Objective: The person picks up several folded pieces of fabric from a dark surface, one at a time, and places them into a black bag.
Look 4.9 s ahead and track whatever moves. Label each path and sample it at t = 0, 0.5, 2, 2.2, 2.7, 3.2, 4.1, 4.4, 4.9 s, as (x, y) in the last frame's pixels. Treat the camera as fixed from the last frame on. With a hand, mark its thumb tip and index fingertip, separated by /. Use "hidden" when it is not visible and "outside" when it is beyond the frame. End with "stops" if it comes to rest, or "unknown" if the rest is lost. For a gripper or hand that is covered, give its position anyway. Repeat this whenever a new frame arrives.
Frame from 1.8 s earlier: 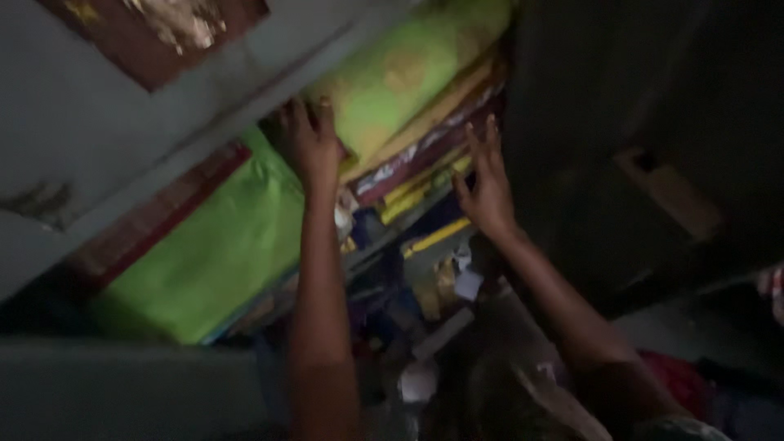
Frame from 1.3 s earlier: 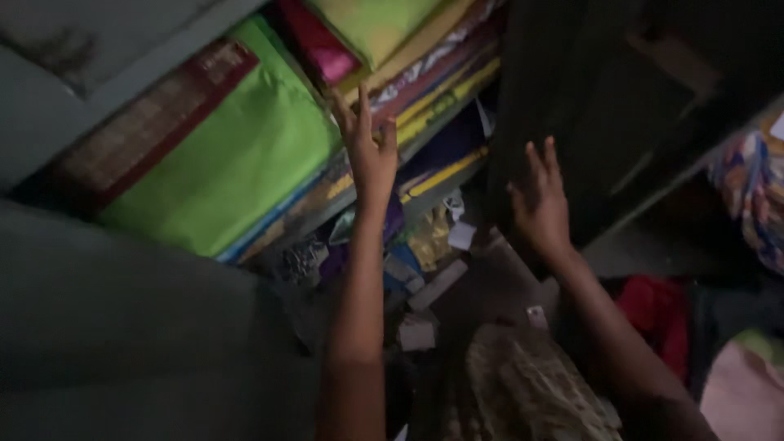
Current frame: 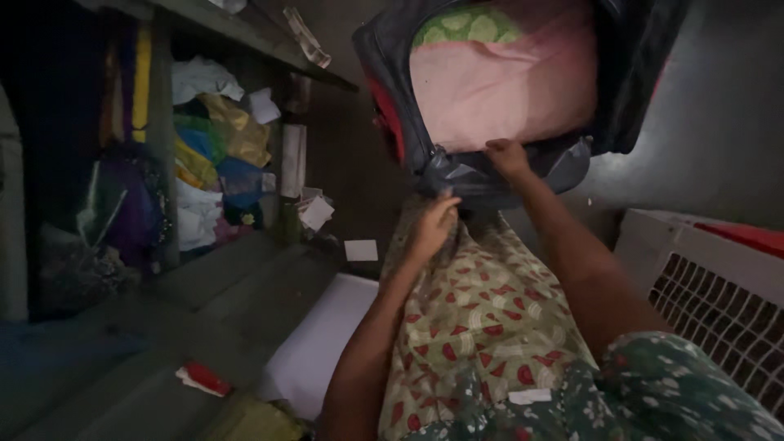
pink folded cloth: (505, 88) (524, 100) (302, 306) (227, 355) (94, 346) (5, 339) outside outside outside
left hand: (455, 210)/(460, 197) (375, 193)/(344, 191) unknown
right hand: (482, 148)/(485, 142) (515, 121)/(500, 137) (395, 321)/(329, 291) (371, 352)/(325, 332) (333, 236)/(287, 209) (203, 194)/(192, 171) outside outside outside

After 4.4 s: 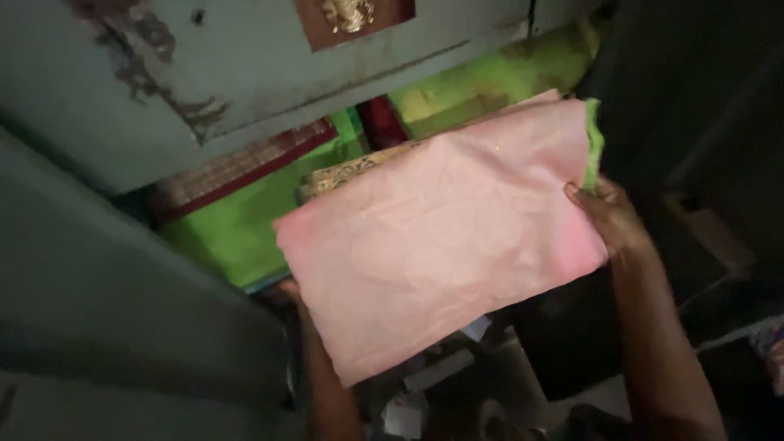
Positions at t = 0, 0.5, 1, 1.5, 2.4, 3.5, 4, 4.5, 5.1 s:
pink folded cloth: (441, 230) (426, 149) (439, 119) (429, 94) (433, 86) (457, 86) (466, 70) (459, 48) (425, 80)
right hand: (570, 186)/(561, 168) (527, 117)/(524, 113) (534, 43)/(554, 22) (516, 14)/outside (463, 53)/(468, 42) (539, 16)/(558, 22) (531, 30)/(559, 27) (444, 111)/(444, 71) (451, 135)/(454, 82)

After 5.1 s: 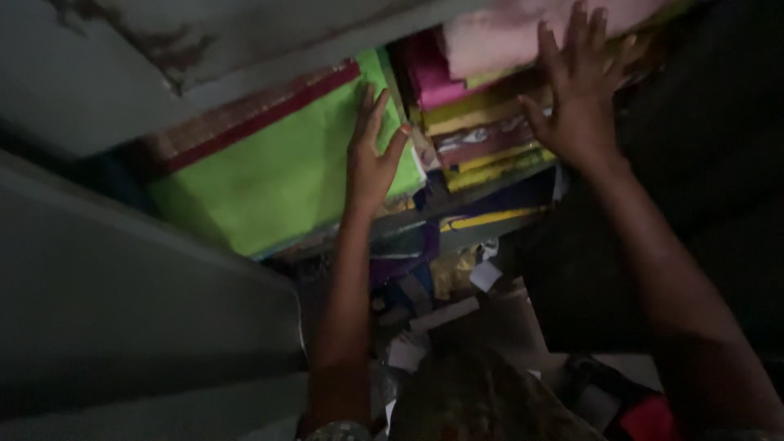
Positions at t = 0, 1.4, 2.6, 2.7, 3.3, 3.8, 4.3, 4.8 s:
pink folded cloth: (539, 31) (334, 186) (334, 186) (334, 186) hidden hidden hidden hidden
lime green sari with red border: (276, 159) (237, 204) (372, 267) (394, 293) (476, 405) outside outside outside
left hand: (409, 126)/(384, 83) (378, 243)/(377, 224) (338, 242)/(352, 226) (348, 258)/(365, 243) (405, 327)/(419, 315) (536, 440)/(547, 428) outside outside
right hand: (522, 101)/(545, 25) (306, 155)/(317, 130) (461, 307)/(466, 274) (489, 344)/(490, 303) (583, 435)/(577, 393) outside outside outside

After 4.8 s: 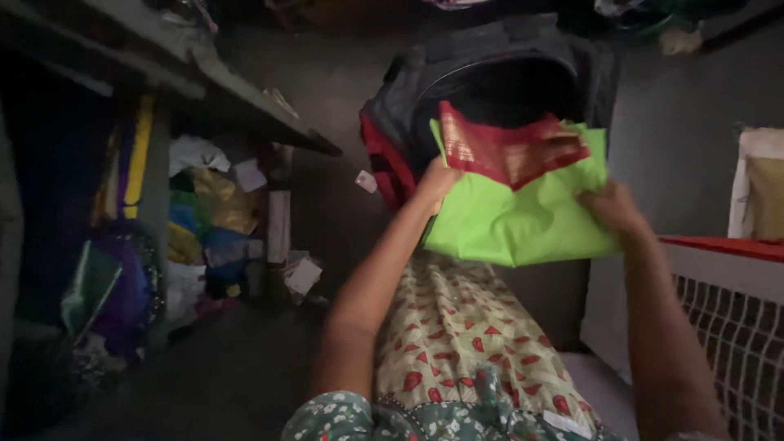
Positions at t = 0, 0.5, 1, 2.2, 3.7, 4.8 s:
lime green sari with red border: (517, 186) (515, 146) (477, 156) outside stops
blue floral folded cloth: hidden hidden hidden outside outside (410, 171)
left hand: (463, 173)/(469, 155) (451, 151)/(440, 134) (453, 153)/(451, 138) outside outside (346, 193)/(350, 186)
right hand: (577, 191)/(580, 187) (551, 152)/(551, 136) (523, 139)/(527, 132) (136, 221)/(111, 220) outside (488, 161)/(483, 122)

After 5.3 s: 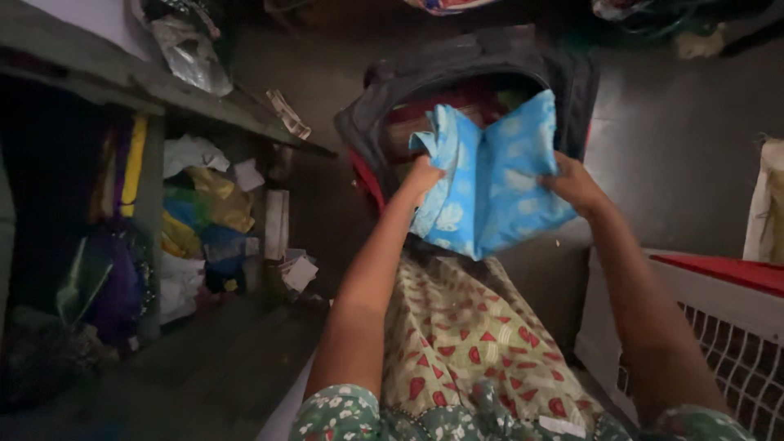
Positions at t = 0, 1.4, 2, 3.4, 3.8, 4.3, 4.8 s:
blue floral folded cloth: (490, 178) (480, 197) stops
dark green sari with gold peacocks: outside outside outside hidden outside outside (432, 219)
left hand: (446, 172)/(445, 157) (298, 161)/(300, 144) outside outside outside (143, 274)/(167, 256) (327, 206)/(345, 197)
right hand: (541, 179)/(536, 156) (438, 162)/(429, 151) (52, 224)/(46, 209) outside outside (277, 220)/(266, 203) (559, 228)/(553, 203)

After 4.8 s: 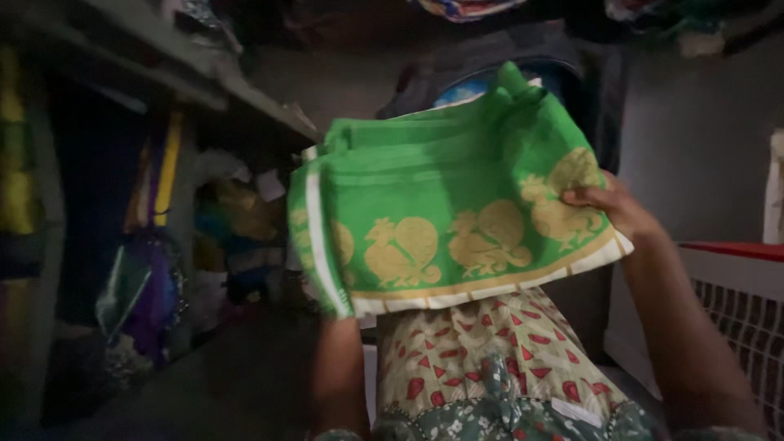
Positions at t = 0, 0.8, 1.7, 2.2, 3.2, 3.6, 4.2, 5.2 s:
dark green sari with gold peacocks: (456, 202) (556, 94) (545, 79) (546, 99) (346, 359) (346, 359) hidden hidden
left hand: (356, 211)/(371, 201) (474, 108)/(473, 99) (521, 154)/(517, 142) (491, 187)/(489, 170) (130, 255)/(111, 239) outside outside outside
right hand: (570, 194)/(562, 173) (595, 96)/(582, 83) (555, 146)/(549, 130) (567, 126)/(577, 100) (396, 168)/(384, 155) (267, 176)/(254, 150) outside outside

